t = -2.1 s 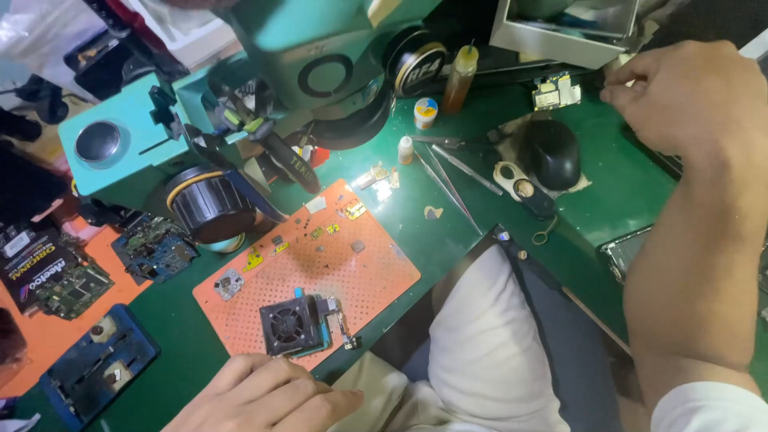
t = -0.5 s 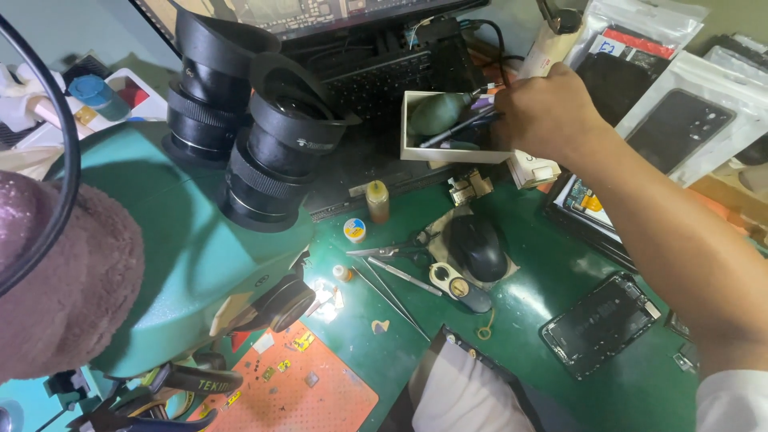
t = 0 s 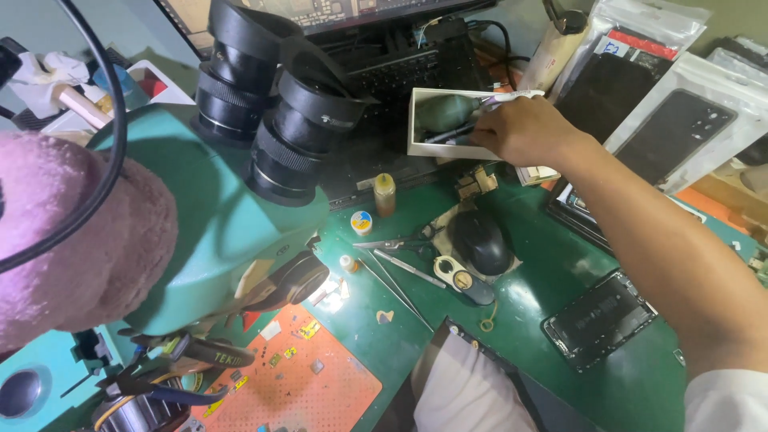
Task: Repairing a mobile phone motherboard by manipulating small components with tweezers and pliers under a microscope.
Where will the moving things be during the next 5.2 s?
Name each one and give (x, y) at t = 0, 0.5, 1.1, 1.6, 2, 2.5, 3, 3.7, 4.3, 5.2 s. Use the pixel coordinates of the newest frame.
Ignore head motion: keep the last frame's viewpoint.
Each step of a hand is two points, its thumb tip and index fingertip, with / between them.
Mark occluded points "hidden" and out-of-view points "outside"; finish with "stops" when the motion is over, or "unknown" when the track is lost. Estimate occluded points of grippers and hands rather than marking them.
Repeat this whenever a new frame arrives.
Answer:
small spool of desoldering wick: hidden (449, 232) outside outside outside outside outside outside outside outside
blue-handled flush cutters: (166, 390) (166, 390) (166, 390) (166, 390) (166, 390) (166, 390) (138, 371) (351, 420) outside (363, 431)
right hand: (475, 134)/(484, 140) (482, 258)/(467, 241) outside outside outside/(376, 419) (363, 427)/(353, 414) (163, 392)/(181, 377) outside/(347, 387) outside/(331, 423) outside/(352, 418)

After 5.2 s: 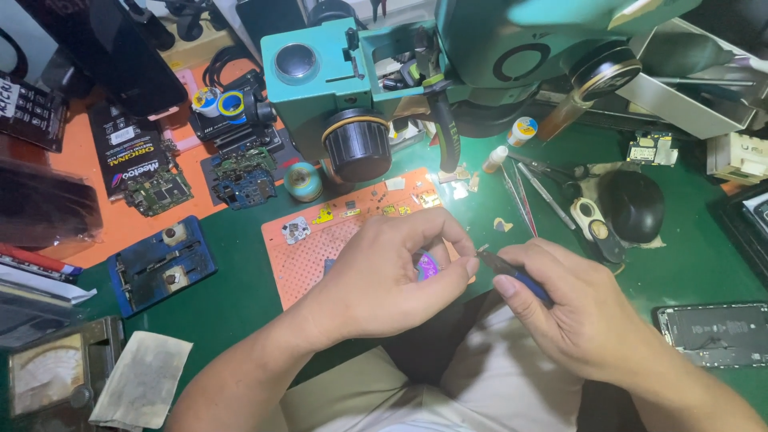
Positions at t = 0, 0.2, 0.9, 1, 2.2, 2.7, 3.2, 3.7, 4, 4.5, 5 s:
small spool of desoldering wick: (426, 266) (426, 263) (433, 262) (434, 268) (533, 226) (559, 205) (583, 185) stops
blue-handled flush cutters: (516, 275) (519, 281) (556, 281) (551, 284) (732, 221) outside (601, 226) (555, 236) (557, 245) (547, 267) (571, 243)
short piece of copper wick: hidden hidden hidden hidden hidden hidden (551, 225) (507, 220) (510, 224) (511, 230) (528, 236)
left hand: (469, 265)/(465, 263) (481, 256)/(480, 262) (494, 256)/(493, 273) (495, 257)/(497, 272) (542, 224)/(562, 193) (624, 190)/(667, 147) (541, 238)/(543, 230) (494, 227)/(499, 226) (501, 234)/(503, 234) (502, 235)/(511, 239) (515, 246)/(528, 241)
right hand: (504, 288)/(499, 264) (500, 290)/(498, 270) (507, 282)/(506, 254) (508, 277)/(506, 254) (699, 200)/(692, 198) outside (575, 218)/(555, 219) (523, 223)/(514, 219) (520, 224)/(523, 221) (523, 247)/(519, 234) (536, 238)/(533, 241)

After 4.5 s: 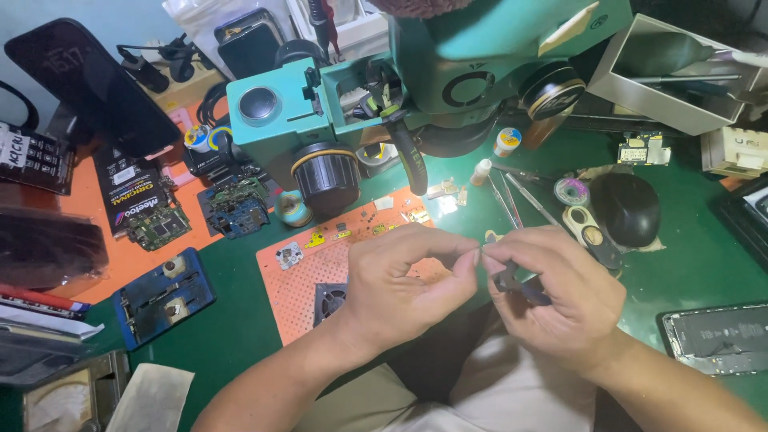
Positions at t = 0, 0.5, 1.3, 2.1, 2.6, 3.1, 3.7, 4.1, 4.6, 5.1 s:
blue-handled flush cutters: (521, 284) (545, 257) (543, 279) (542, 271) (543, 273) (537, 285) (540, 273) (538, 248) (542, 258) (541, 287)
short piece of copper wick: (481, 248) (499, 254) (501, 266) (503, 267) (499, 268) (495, 269) (492, 269) (497, 270) (495, 273) (489, 276)
left hand: (471, 254)/(479, 259) (483, 265)/(496, 260) (490, 268)/(492, 265) (495, 272)/(496, 271) (487, 273)/(492, 272) (488, 275)/(487, 279) (480, 275)/(480, 273) (484, 275)/(489, 265) (483, 273)/(486, 271) (476, 278)/(479, 281)
right hand: (495, 265)/(491, 252) (508, 254)/(508, 257) (509, 267)/(510, 262) (512, 268)/(507, 266) (511, 271)/(508, 267) (507, 276)/(505, 265) (508, 275)/(500, 277) (510, 265)/(502, 270) (516, 274)/(496, 279) (503, 285)/(499, 273)

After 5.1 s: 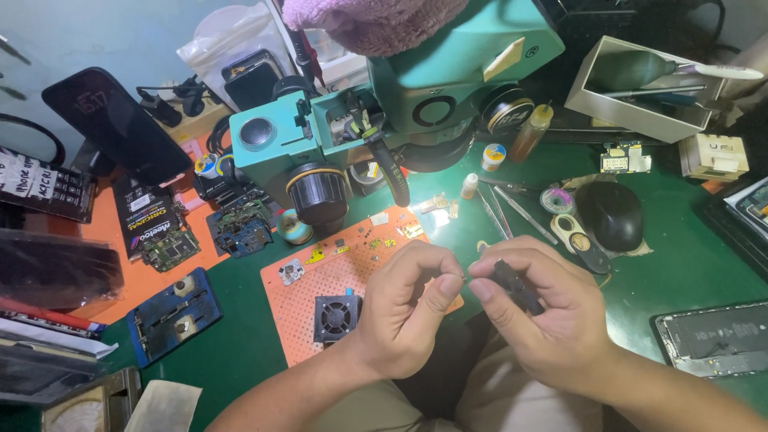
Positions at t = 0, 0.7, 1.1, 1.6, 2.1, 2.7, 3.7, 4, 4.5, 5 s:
blue-handled flush cutters: (515, 286) (510, 291) (512, 285) (528, 265) (513, 265) (498, 310) (518, 284) (515, 292) (515, 288) (515, 294)
left hand: (451, 277)/(456, 281) (456, 274)/(460, 280) (464, 282)/(466, 286) (451, 277)/(441, 273) (456, 273)/(429, 255) (464, 283)/(442, 249) (464, 285)/(429, 252) (453, 274)/(416, 252) (457, 281)/(426, 247) (461, 288)/(426, 250)
right hand: (480, 285)/(476, 274) (482, 281)/(480, 274) (486, 281)/(480, 276) (498, 269)/(488, 263) (477, 268)/(471, 254) (491, 294)/(482, 283) (484, 272)/(478, 266) (470, 284)/(475, 265) (484, 277)/(480, 267) (484, 282)/(480, 273)

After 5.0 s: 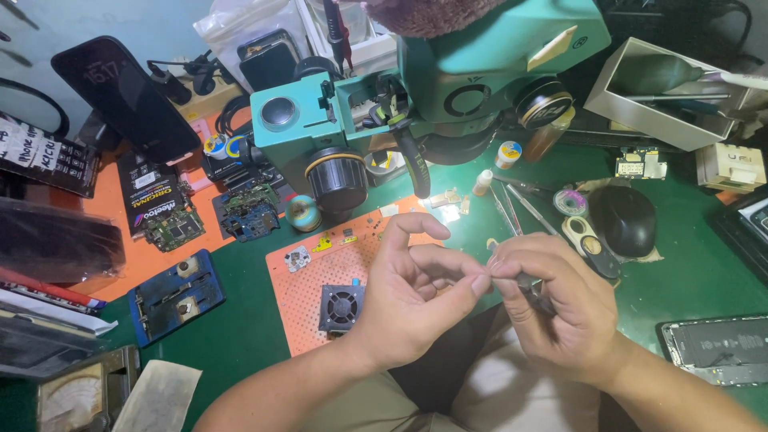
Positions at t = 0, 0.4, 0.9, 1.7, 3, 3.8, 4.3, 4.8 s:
blue-handled flush cutters: (536, 293) (501, 267) (495, 268) (493, 272) (503, 279) (511, 278) (498, 293) (498, 294)
short piece of copper wick: (488, 274) (471, 256) (467, 260) (473, 264) (474, 262) (462, 282) (474, 301) (476, 307)
left hand: (480, 284)/(445, 243) (465, 274)/(416, 244) (462, 271)/(410, 242) (467, 272)/(431, 267) (465, 272)/(427, 214) (455, 278)/(443, 210) (461, 303)/(466, 234) (460, 311)/(471, 238)
right hand: (505, 279)/(501, 269) (506, 283)/(482, 254) (500, 281)/(478, 264) (509, 286)/(489, 291) (505, 288)/(486, 277) (504, 293)/(485, 247) (502, 307)/(480, 259) (505, 313)/(490, 268)

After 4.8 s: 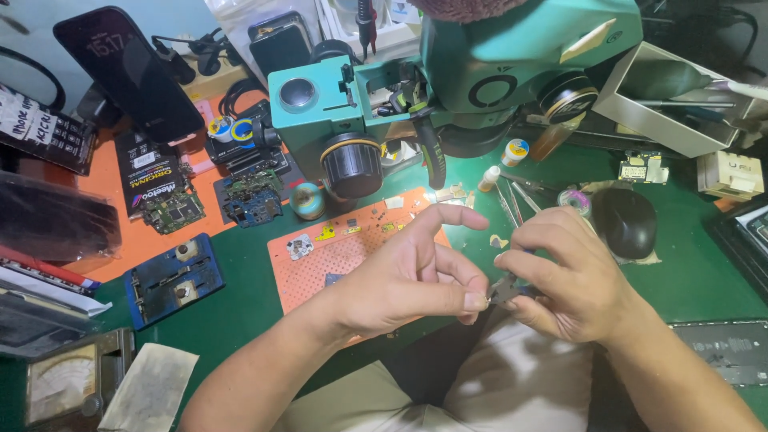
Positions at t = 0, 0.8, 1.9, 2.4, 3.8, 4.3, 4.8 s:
blue-handled flush cutters: (509, 288) (509, 288) (515, 278) (517, 274) (518, 279) (539, 248) (546, 246)
short piece of copper wick: (488, 300) (489, 297) (485, 263) (490, 253) (490, 260) (495, 258) (496, 261)
left hand: (474, 303)/(484, 231) (474, 299)/(481, 228) (476, 272)/(447, 204) (483, 265)/(447, 201) (476, 264)/(466, 201) (485, 262)/(448, 174) (486, 261)/(449, 179)
right hand: (516, 307)/(501, 262) (516, 304)/(504, 259) (512, 287)/(496, 275) (513, 283)/(501, 270) (513, 264)/(490, 256) (505, 255)/(501, 253) (505, 268)/(508, 256)

